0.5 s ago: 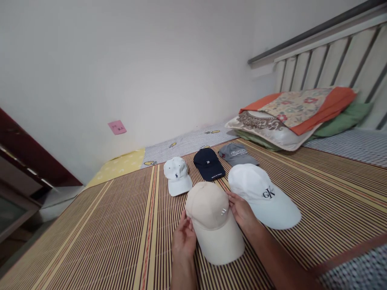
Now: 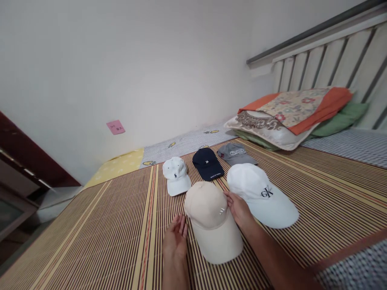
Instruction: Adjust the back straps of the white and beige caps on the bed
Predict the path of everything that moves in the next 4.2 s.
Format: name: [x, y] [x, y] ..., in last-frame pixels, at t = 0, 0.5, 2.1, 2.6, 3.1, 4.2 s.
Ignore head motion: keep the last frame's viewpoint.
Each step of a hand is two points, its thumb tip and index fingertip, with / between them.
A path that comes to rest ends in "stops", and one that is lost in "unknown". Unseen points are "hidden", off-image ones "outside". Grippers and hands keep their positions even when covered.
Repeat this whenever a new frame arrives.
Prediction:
left hand: [178, 219]/[177, 215] [185, 219]/[187, 217] [186, 223]/[188, 221] unknown
right hand: [226, 188]/[223, 192] [224, 190]/[222, 193] [293, 224]/[295, 223] [288, 222]/[285, 218] [284, 222]/[289, 225] [243, 261]/[237, 255]

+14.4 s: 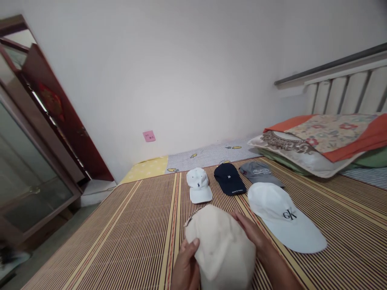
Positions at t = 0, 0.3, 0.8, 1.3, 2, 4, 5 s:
beige baseball cap: [220, 246] [231, 280] [227, 264] [223, 238] [227, 241] [150, 236] [150, 236]
white CK logo cap: [283, 216] [283, 216] [283, 216] [283, 216] [283, 216] [249, 206] [218, 222]
left hand: [197, 237]/[199, 229] [197, 256]/[199, 244] [201, 229]/[201, 232] [217, 221]/[219, 223] [208, 223]/[206, 236] [189, 218]/[193, 219] unknown

